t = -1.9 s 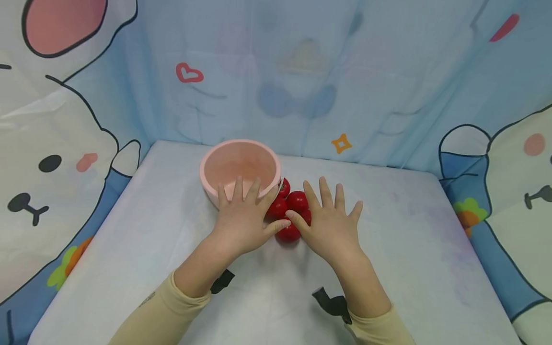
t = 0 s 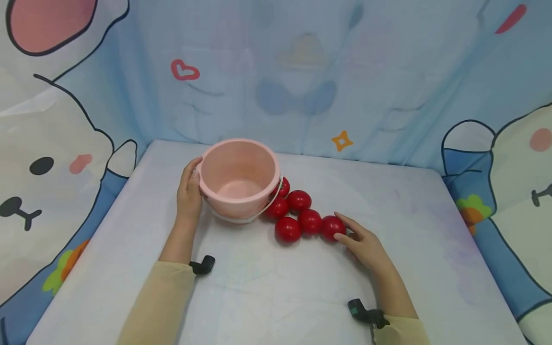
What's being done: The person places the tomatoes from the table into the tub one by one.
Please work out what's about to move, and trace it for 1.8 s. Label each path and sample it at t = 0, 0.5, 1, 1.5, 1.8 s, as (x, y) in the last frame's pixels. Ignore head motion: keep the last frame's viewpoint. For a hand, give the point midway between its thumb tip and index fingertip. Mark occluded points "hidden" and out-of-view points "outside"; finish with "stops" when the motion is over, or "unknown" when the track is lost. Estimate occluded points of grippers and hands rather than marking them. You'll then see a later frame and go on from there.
red tomato: (333, 228) (334, 228) (339, 207) (275, 155) (235, 159)
right hand: (347, 222) (348, 222) (354, 199) (294, 150) (254, 150)

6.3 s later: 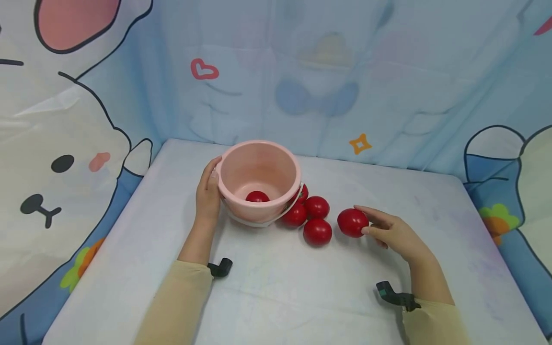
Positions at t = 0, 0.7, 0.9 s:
red tomato: (353, 222) (325, 164) (307, 155)
right hand: (370, 217) (344, 158) (329, 150)

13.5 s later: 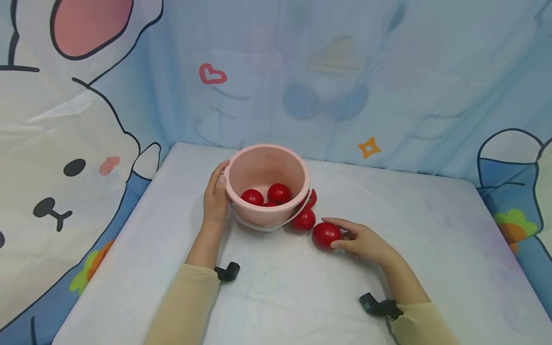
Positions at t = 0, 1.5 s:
red tomato: (326, 236) (312, 157)
right hand: (340, 231) (329, 152)

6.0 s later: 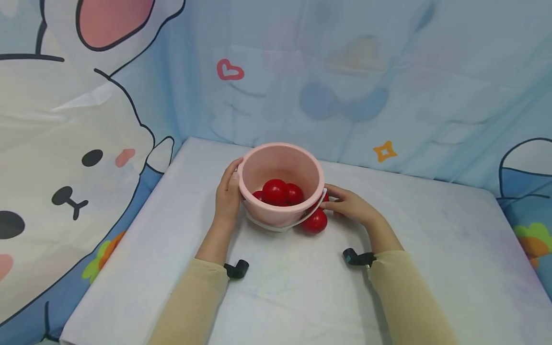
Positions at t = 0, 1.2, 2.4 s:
red tomato: (324, 198) (332, 189) (305, 149)
right hand: (332, 193) (344, 184) (323, 143)

